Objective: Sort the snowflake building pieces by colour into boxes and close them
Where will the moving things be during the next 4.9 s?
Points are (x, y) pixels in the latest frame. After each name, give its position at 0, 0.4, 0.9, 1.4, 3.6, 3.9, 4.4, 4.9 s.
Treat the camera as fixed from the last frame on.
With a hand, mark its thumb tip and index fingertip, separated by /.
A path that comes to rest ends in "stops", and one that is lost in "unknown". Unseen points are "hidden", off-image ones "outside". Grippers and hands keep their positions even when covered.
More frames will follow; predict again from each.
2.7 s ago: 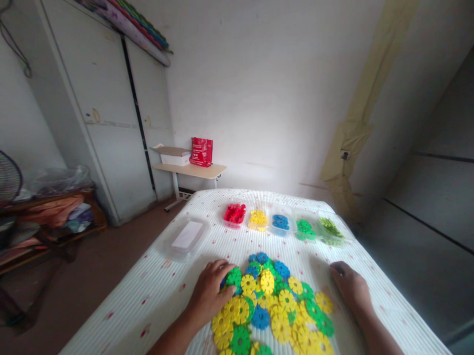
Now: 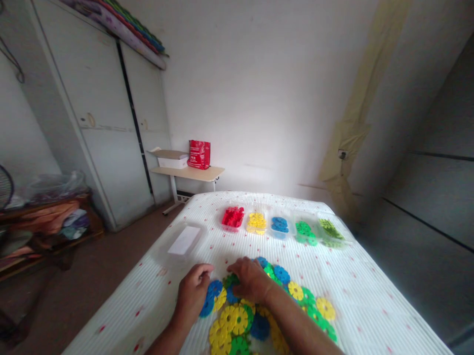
lime green building piece: (230, 281) (240, 283) (290, 256) (316, 273) (329, 221) (328, 224) (327, 223) hidden
small green snowflake piece: hidden hidden hidden (308, 266) (301, 276) stops
right hand: (235, 291)/(229, 273) (252, 291)/(247, 279) (297, 259)/(296, 259) (313, 260)/(317, 266) (340, 218)/(336, 219) (336, 219)/(335, 219) (334, 220)/(332, 223) (302, 343)/(291, 303)

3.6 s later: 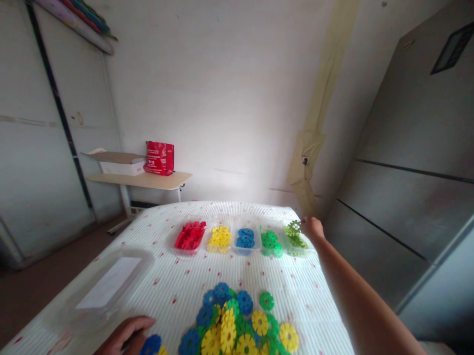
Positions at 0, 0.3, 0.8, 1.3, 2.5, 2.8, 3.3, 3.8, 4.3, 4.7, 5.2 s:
small green snowflake piece: (267, 301) (267, 301) (267, 301) (267, 301) (267, 301) (265, 301) (261, 301) (257, 301) (250, 306) (273, 243) hidden
right hand: (303, 225)/(300, 226) (300, 226)/(299, 226) (297, 230)/(296, 233) outside/(252, 344) (264, 316)/(261, 297) (266, 310)/(260, 299) (259, 314)/(257, 310) (262, 305)/(256, 295) (252, 321)/(248, 309) (277, 248)/(278, 241) (249, 282)/(244, 275)

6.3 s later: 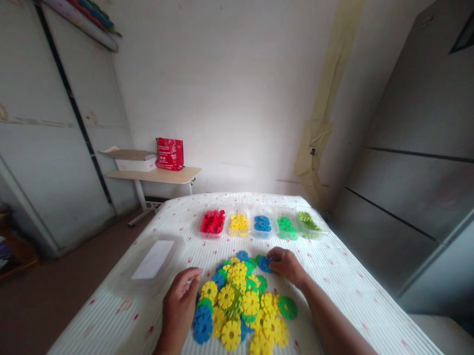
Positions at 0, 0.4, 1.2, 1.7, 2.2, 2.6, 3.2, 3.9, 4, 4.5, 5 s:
small blue snowflake piece: (265, 263) (268, 227) hidden hidden hidden hidden hidden hidden hidden hidden hidden
small yellow snowflake piece: (209, 291) (209, 291) (209, 291) (208, 299) (200, 296) (204, 303) (208, 304) (207, 300) (207, 300) (207, 302) (210, 298)
left hand: (199, 277)/(200, 272) (199, 277)/(201, 273) (204, 282)/(208, 276) (201, 301)/(208, 294) (197, 299)/(199, 295) (200, 306)/(202, 303) (196, 310)/(206, 306) (198, 308)/(210, 278) (198, 307)/(208, 274) (201, 308)/(213, 284) (197, 305)/(199, 302)
right hand: (273, 267)/(268, 261) (275, 233)/(274, 230) (290, 258)/(287, 260) stops

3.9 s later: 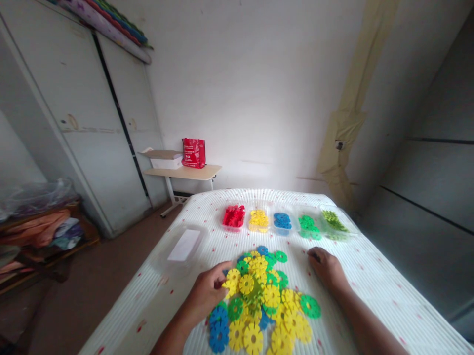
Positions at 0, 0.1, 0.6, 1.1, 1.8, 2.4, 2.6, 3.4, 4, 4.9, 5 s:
small green snowflake piece: (281, 256) (281, 256) (281, 256) (281, 256) (281, 256) (283, 258) (299, 261) hidden hidden hidden hidden
left hand: (222, 292)/(232, 267) (222, 291)/(230, 263) (224, 292)/(235, 273) (221, 289)/(223, 287) (243, 236)/(243, 234) (219, 276)/(223, 271) (222, 279)/(226, 275) (221, 279)/(226, 278) (221, 279)/(226, 279) (260, 322)/(262, 291) (260, 323)/(261, 286)
right hand: (313, 259)/(308, 258) (313, 259)/(308, 258) (312, 259)/(308, 258) (312, 259)/(309, 259) (312, 258)/(307, 258) (283, 259)/(283, 256) (298, 261)/(300, 260) (322, 318)/(305, 298) (322, 310)/(326, 302) (311, 265)/(308, 267) (310, 265)/(307, 267)

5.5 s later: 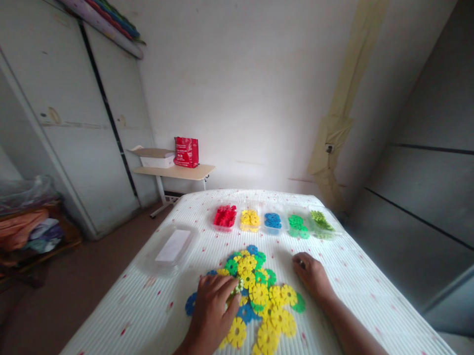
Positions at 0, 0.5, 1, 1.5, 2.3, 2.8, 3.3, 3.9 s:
bunch of lime green building pieces: (237, 289) (225, 285) (230, 290) (228, 279) (236, 280) (240, 278) (241, 281) (241, 284)
left hand: (235, 293)/(240, 284) (226, 283)/(230, 272) (224, 296)/(236, 283) (227, 285)/(232, 274) (232, 287)/(231, 277) (227, 284)/(230, 269) (229, 286)/(233, 271) (231, 290)/(235, 272)
right hand: (297, 264)/(294, 265) (297, 264)/(293, 265) (297, 264)/(294, 266) (296, 263)/(292, 265) (244, 287)/(246, 282) (257, 282)/(252, 276) (255, 280)/(250, 274) (250, 285)/(253, 278)

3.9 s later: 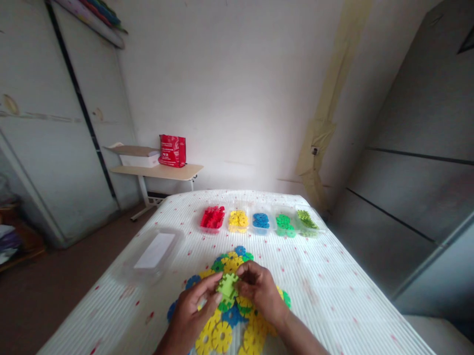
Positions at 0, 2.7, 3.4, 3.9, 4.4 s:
bunch of lime green building pieces: (227, 287) (308, 219) stops
right hand: (236, 287)/(240, 279) (318, 215)/(314, 213) (321, 212)/(316, 212) (307, 260)/(298, 259) (299, 262)/(295, 264)

